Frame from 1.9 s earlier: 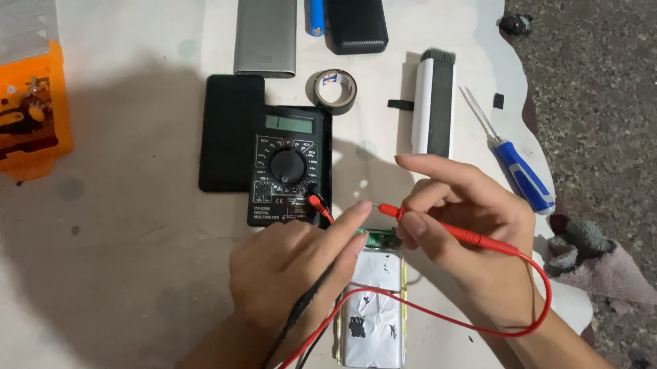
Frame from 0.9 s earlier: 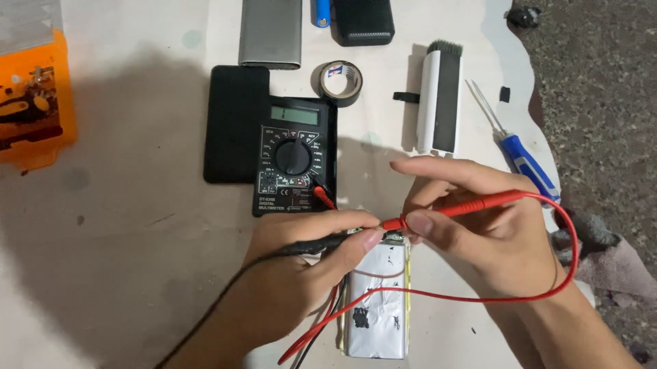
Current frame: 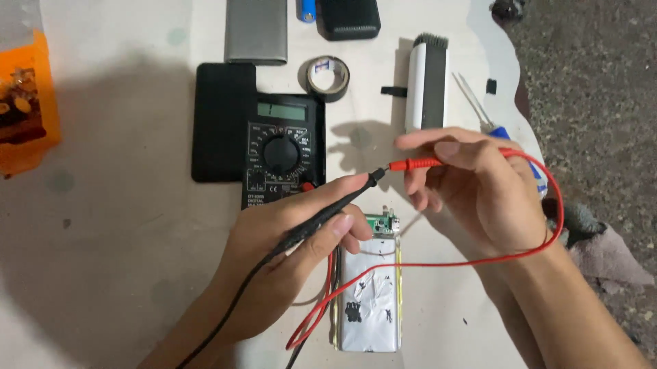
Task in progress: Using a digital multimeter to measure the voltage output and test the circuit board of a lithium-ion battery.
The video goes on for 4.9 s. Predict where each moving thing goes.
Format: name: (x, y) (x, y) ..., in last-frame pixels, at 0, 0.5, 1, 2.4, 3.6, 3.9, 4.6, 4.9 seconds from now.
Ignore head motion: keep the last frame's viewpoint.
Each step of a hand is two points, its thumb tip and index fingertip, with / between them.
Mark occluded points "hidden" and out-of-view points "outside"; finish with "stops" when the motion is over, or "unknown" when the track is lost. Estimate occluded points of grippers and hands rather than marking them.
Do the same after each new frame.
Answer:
red multimeter probe: (448, 160) (444, 168) (427, 185) (409, 191) (424, 176) stops
black multimeter probe: (331, 211) (309, 215) (312, 227) (311, 220) (333, 233) (332, 233) (334, 235) (338, 242)
left hand: (345, 215)/(372, 185) (334, 209)/(343, 209) (339, 227)/(345, 217) (339, 220)/(336, 214) (360, 232)/(365, 224) (357, 234)/(366, 223) (360, 236)/(363, 222) (364, 241)/(369, 226)
right hand: (442, 149)/(399, 147) (410, 158)/(384, 174) (389, 194)/(373, 183) (372, 214)/(365, 218) (392, 197)/(406, 221) stops

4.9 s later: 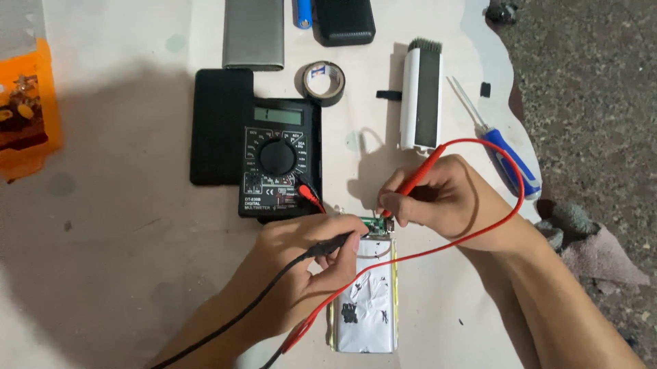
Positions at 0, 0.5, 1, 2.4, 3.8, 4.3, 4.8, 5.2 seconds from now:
right hand: (384, 201)/(400, 224) (380, 201)/(404, 225) (383, 201)/(404, 226) (378, 202)/(385, 221) (382, 207)/(391, 231) (380, 208)/(392, 230) (380, 208)/(393, 229) (381, 201)/(391, 224)

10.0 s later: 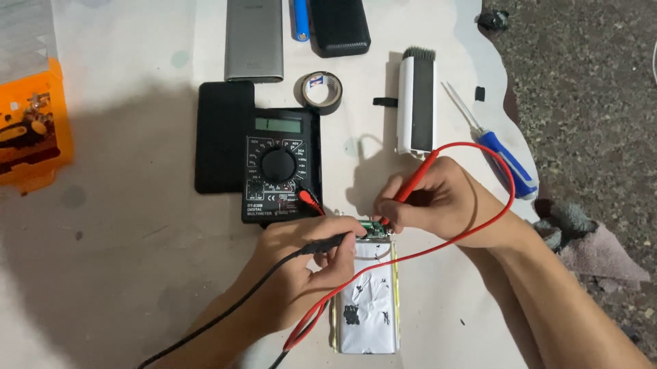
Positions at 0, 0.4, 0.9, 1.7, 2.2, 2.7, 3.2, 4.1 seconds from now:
red multimeter probe: (411, 186) (408, 186) (406, 183) (442, 219) stops
black multimeter probe: (328, 244) (330, 245) (328, 243) (314, 253) (331, 265) (333, 272) (334, 276) (351, 279)
left hand: (352, 244)/(358, 233) (353, 242)/(358, 234) (352, 239)/(363, 233) (345, 234)/(352, 238) (356, 249)/(362, 246) (358, 254)/(363, 249) (353, 257)/(364, 250) (359, 263)/(371, 263)
right hand: (378, 210)/(392, 232) (378, 209)/(392, 234) (374, 209)/(385, 229) (409, 225)/(406, 236) (404, 226)/(403, 234) (402, 225)/(399, 235) (407, 226)/(402, 237) (397, 223)/(401, 234)

